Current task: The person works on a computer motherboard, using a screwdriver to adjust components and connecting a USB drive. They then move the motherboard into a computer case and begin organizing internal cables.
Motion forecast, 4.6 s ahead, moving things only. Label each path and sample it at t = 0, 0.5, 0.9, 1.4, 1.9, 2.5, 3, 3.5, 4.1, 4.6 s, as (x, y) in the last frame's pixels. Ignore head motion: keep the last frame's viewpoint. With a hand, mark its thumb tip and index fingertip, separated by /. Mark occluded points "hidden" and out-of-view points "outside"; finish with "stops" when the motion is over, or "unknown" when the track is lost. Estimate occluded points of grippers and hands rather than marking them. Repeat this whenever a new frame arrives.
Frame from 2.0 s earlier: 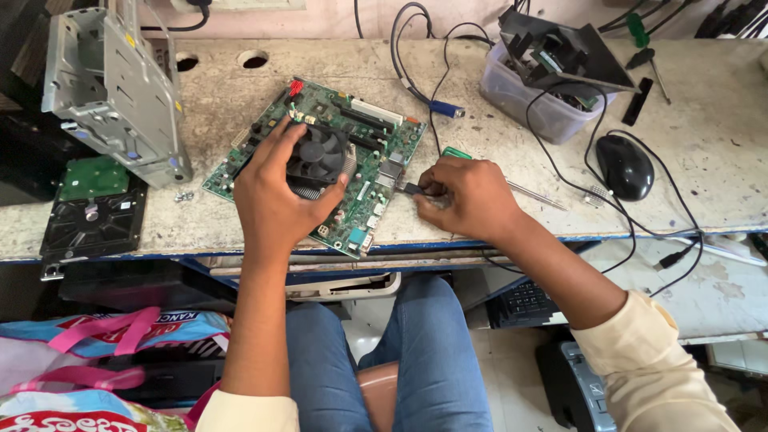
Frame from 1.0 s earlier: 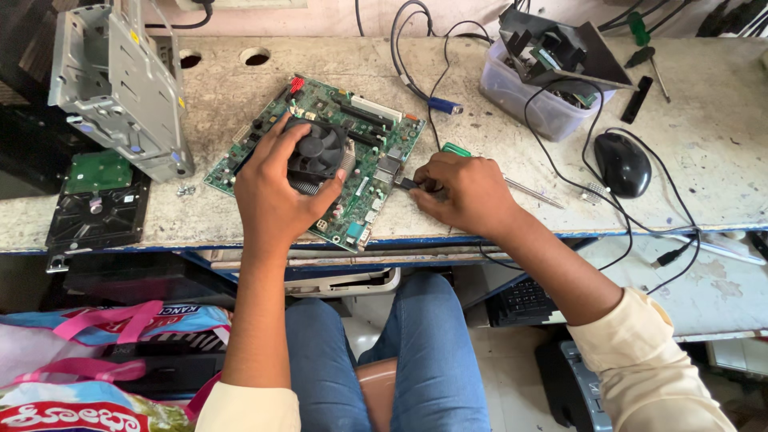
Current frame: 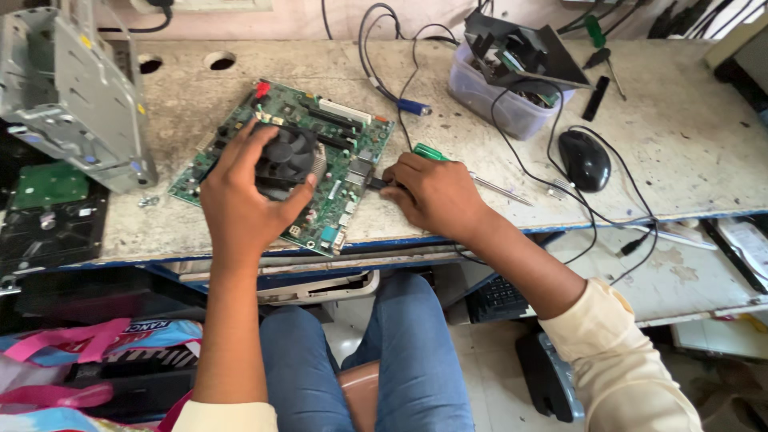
black USB mouse plug with cable: (631, 246) (631, 246) (631, 246) (628, 246) (625, 247) (729, 156) (339, 171) (378, 159) (380, 180) (377, 184)
right hand: (384, 195)/(391, 182) (386, 195)/(390, 181) (383, 195)/(389, 176) (626, 207)/(636, 215) (649, 232)/(658, 225) (650, 185)/(659, 189) (405, 193)/(379, 169) (406, 182)/(407, 176) (400, 193)/(414, 194) (400, 194)/(411, 194)

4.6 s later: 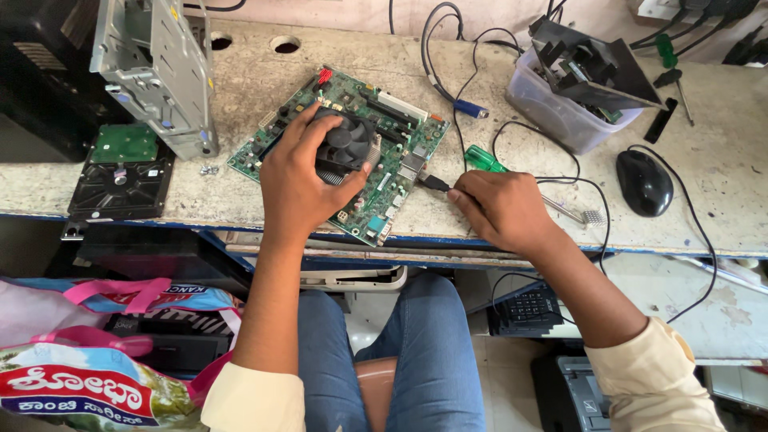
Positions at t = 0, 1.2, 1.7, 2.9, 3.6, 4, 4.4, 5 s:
green motherboard with cooling fan: (341, 154) (342, 153) (342, 154) (328, 156) (346, 155) (334, 160) (358, 164) (365, 158)
black USB mouse plug with cable: (437, 182) (438, 180) (434, 179) hidden (439, 142) stops
left hand: (364, 166)/(337, 121) (362, 167)/(341, 122) (362, 167)/(343, 123) (375, 168)/(319, 109) (230, 150)/(263, 128) (194, 145)/(250, 129) (294, 166)/(312, 161) (333, 152)/(312, 119)
right hand: (454, 195)/(464, 197) (454, 192)/(464, 190) (450, 192)/(460, 191) (402, 234)/(404, 194) (412, 245)/(405, 211) (428, 224)/(427, 197) (435, 187)/(450, 185) (416, 211)/(408, 199)

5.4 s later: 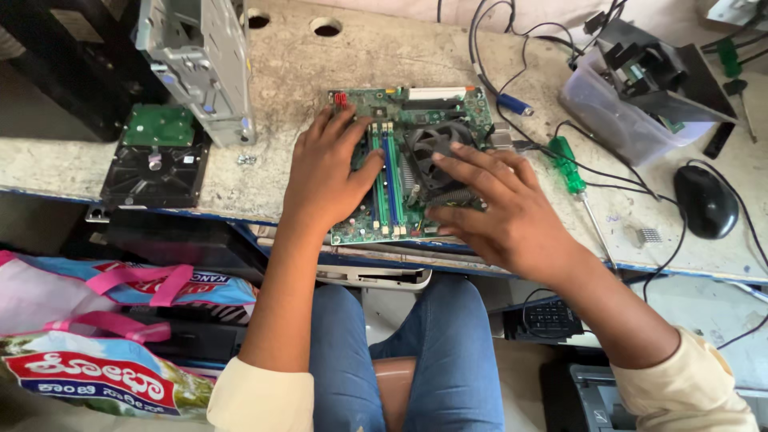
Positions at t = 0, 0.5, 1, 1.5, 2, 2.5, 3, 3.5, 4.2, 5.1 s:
small red fan connector: (427, 226) (400, 226) (404, 230) (405, 231) (405, 235) (405, 236) (461, 221) (560, 188) (549, 184) (537, 189)
right hand: (445, 237)/(433, 214) (423, 236)/(416, 221) (428, 227)/(426, 218) (433, 224)/(428, 215) (437, 223)/(425, 214) (430, 222)/(429, 216) (479, 196)/(477, 196) (555, 183)/(546, 185) (546, 184)/(539, 182) (537, 189)/(535, 185)

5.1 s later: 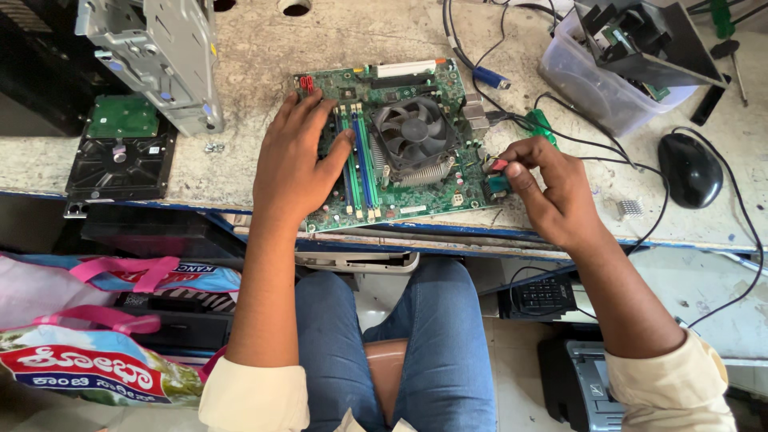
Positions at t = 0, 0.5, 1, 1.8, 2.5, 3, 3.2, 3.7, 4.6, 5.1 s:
small red fan connector: (498, 164) (494, 169) (471, 188) (480, 176) (445, 226) (390, 229) (376, 224) (364, 230) stops
left hand: (348, 136)/(329, 101) (348, 136)/(330, 101) (330, 125)/(324, 104) (324, 143)/(328, 116) (330, 137)/(326, 112) (329, 135)/(327, 112) (329, 138)/(325, 113) (328, 140)/(327, 115) stops
right hand: (510, 165)/(509, 162) (506, 168)/(506, 165) (498, 186)/(497, 175) (502, 164)/(503, 157) (481, 226)/(482, 215) (441, 217)/(444, 222) (431, 207)/(435, 216) (422, 209)/(433, 221) (415, 214)/(429, 226) (421, 219)/(427, 225)

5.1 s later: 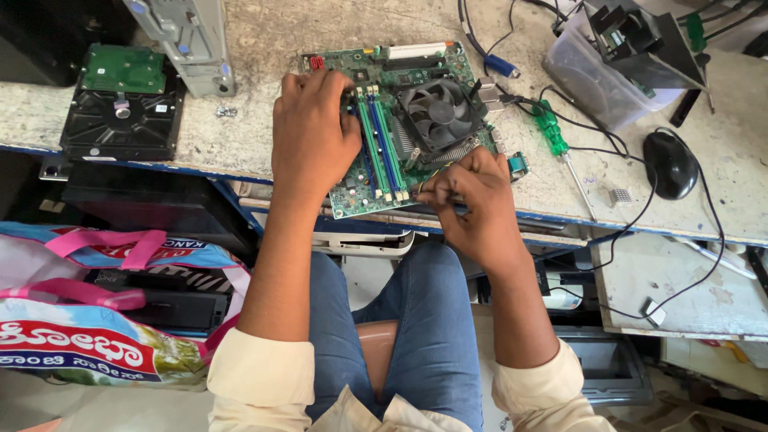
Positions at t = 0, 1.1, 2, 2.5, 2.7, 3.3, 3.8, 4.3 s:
green motherboard with cooling fan: (403, 127) (406, 126) (408, 123) (414, 137) stops
green-handled screwdriver: (564, 157) (564, 157) (564, 157) (564, 157) (564, 157) (564, 157) (564, 157) (574, 124)
small red fan connector: (418, 196) (464, 189) stops
left hand: (346, 119)/(346, 89) (340, 113)/(343, 84) (339, 114)/(342, 82) (342, 114)/(340, 110) (344, 114)/(341, 113) (342, 113)/(337, 117) (337, 102)/(335, 91) (343, 92)/(334, 82)
right hand: (438, 198)/(447, 203) (560, 111)/(561, 114) (512, 174)/(529, 163) (516, 152)/(535, 143) (470, 211)/(463, 191) (435, 226)/(428, 212) (435, 224)/(436, 211) (552, 133)/(581, 146)

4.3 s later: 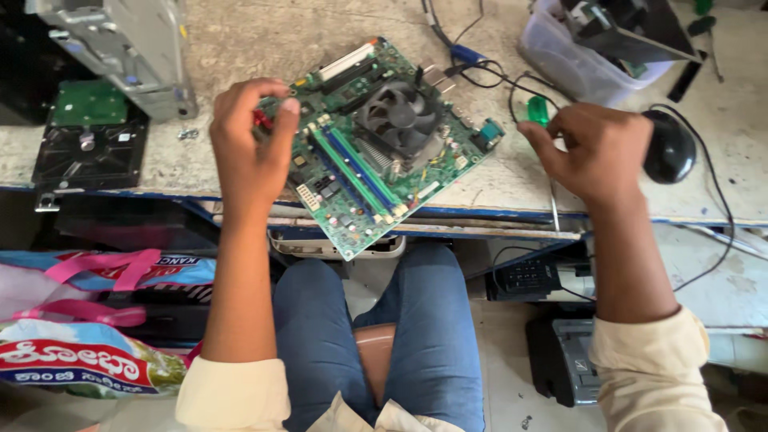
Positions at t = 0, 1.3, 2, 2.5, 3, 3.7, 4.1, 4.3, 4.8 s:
green motherboard with cooling fan: (374, 144) (369, 111) (367, 121) stops
green-handled screwdriver: (540, 118) (578, 106) (496, 114) (487, 122) stops
left hand: (290, 107)/(281, 97) (317, 187)/(322, 83) (319, 155)/(314, 96) stops
right hand: (524, 126)/(557, 138) (606, 85)/(648, 34) (518, 107)/(582, 44) (511, 118)/(572, 52) (509, 111)/(567, 45) (505, 114)/(563, 51) (505, 108)/(564, 48) (508, 112)/(564, 54) (505, 106)/(564, 47)

